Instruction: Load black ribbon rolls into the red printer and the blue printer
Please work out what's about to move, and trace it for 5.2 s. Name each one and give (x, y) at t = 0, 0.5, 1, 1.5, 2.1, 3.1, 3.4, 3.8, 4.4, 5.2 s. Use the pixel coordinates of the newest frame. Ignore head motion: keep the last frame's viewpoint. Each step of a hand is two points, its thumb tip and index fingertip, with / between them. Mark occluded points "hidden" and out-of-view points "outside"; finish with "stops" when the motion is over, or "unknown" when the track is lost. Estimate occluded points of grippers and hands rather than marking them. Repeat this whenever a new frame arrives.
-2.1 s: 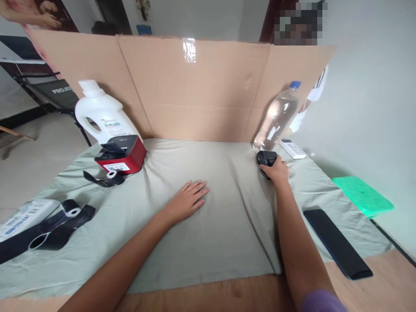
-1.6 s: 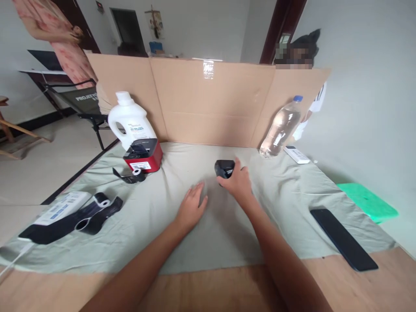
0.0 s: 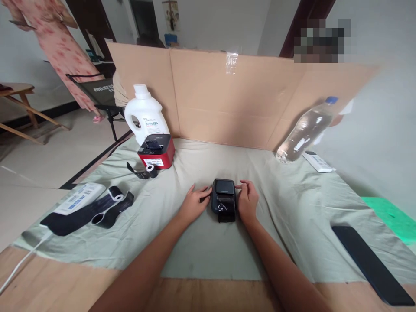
black ribbon roll: (226, 206) (226, 206) (226, 206) (226, 206) (222, 193) (142, 179) (141, 186) (143, 183) stops
black ribbon roll: (104, 219) (104, 219) (104, 219) (104, 219) (104, 219) (104, 219) (104, 219) (105, 219) (212, 187) (223, 188)
right hand: (244, 183)/(239, 181) (245, 184)/(239, 181) (242, 185)/(236, 180) (237, 183)/(232, 177) (224, 190)/(223, 188) (140, 175)/(142, 173) (133, 180)/(134, 175) (96, 220)/(87, 225) (217, 176)/(218, 178) (225, 185)/(224, 182)

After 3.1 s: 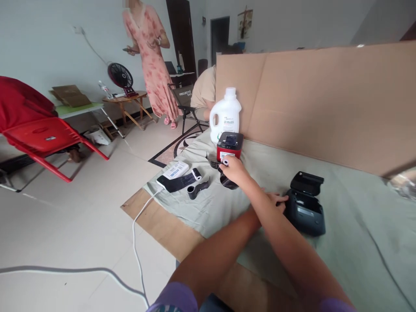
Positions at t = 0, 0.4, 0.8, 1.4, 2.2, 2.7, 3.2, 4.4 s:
black ribbon roll: (193, 192) (193, 192) (194, 193) (296, 198) (299, 203) (297, 202) (298, 202) (303, 214)
right hand: (221, 166)/(222, 164) (215, 168)/(214, 165) (194, 191)/(188, 193) (317, 187)/(312, 189) (308, 201)/(306, 197) (306, 202)/(307, 198) (312, 193)/(310, 193) (317, 207)/(316, 201)

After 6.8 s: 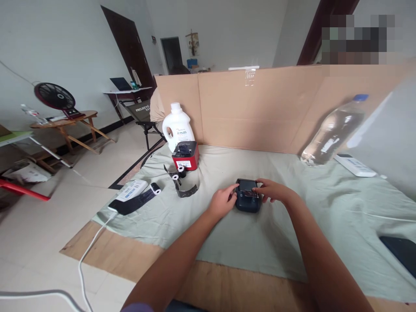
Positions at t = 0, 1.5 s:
small dark blue printer: (248, 196) (319, 174)
right hand: (252, 189)/(254, 183) (311, 180)/(334, 173)

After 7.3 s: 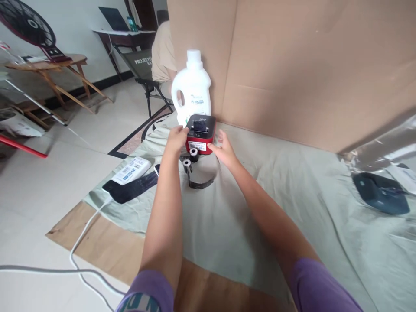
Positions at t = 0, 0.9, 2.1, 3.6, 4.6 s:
red printer with black lid: (200, 134) (294, 164) (292, 206) (286, 199) (288, 201)
right hand: (207, 143)/(217, 130) (290, 182)/(323, 154) (291, 221)/(313, 195) (280, 222)/(306, 203) (284, 223)/(308, 204)

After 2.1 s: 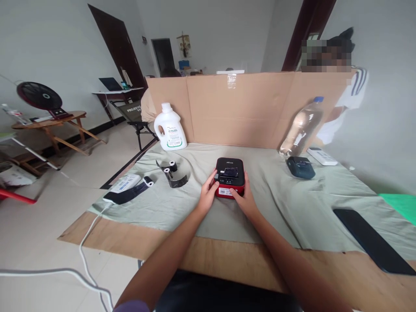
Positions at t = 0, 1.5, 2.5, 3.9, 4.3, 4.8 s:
left hand: (219, 181)/(218, 170) (216, 185)/(219, 178) (214, 183)/(220, 178) (216, 177)/(218, 179) (217, 178)/(218, 171) (216, 178)/(218, 170)
right hand: (231, 188)/(243, 171) (230, 194)/(244, 178) (231, 193)/(243, 177) (233, 192)/(245, 175) (237, 168)/(231, 167) (229, 174)/(228, 172)

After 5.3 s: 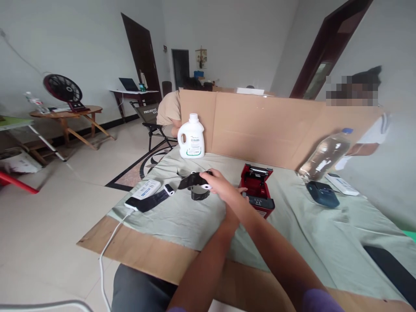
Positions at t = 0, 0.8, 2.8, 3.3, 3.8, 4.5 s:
black ribbon roll: hidden hidden (215, 175) (259, 191) (258, 193) (256, 195)
black ribbon roll: (200, 180) (174, 179) (179, 185) stops
left hand: (246, 197)/(245, 189) (246, 197)/(248, 189) (237, 191)/(240, 187) (250, 205)/(256, 197) (250, 205)/(260, 203) (248, 203)/(256, 200)
right hand: (201, 172)/(203, 176) (177, 178)/(180, 176) (219, 177)/(215, 174) (266, 193)/(257, 186) (262, 191)/(256, 186) (263, 190)/(256, 184)

